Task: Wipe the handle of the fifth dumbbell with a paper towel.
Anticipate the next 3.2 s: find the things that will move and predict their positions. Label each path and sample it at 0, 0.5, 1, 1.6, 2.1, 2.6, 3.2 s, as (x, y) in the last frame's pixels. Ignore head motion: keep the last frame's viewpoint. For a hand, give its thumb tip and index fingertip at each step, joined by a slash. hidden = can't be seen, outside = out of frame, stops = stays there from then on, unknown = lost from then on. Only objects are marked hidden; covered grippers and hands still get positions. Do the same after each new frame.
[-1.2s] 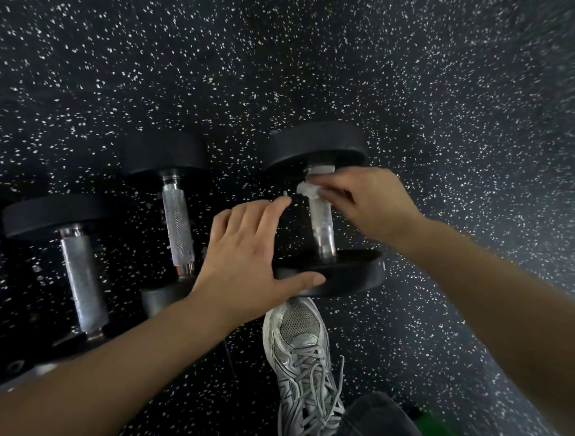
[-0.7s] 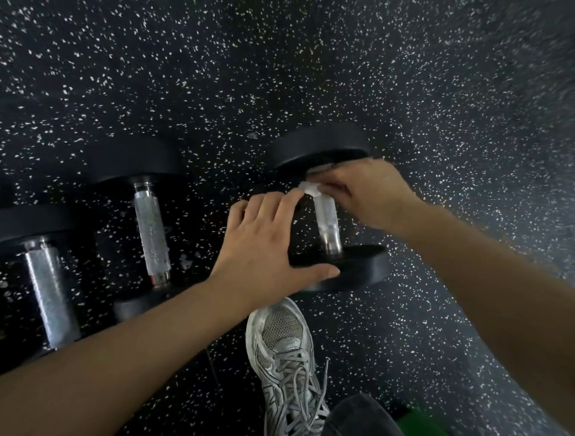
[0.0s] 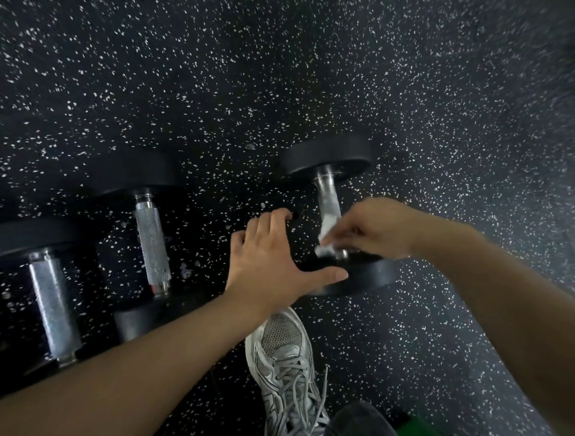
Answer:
white paper towel: (327, 239) (298, 241) (279, 233) (248, 215) (253, 256) (145, 84) hidden
black dumbbell with chrome handle: (331, 214) (302, 217) (283, 222) (253, 230) (249, 228) stops
left hand: (346, 270)/(290, 212) (302, 276)/(255, 210) (287, 293)/(246, 214) (267, 298)/(233, 214) (249, 297)/(218, 226) unknown
right hand: (331, 240)/(318, 240) (311, 239)/(290, 237) (299, 235)/(275, 232) (267, 221)/(244, 210) (265, 261)/(243, 264) (202, 61)/(109, 26) unknown

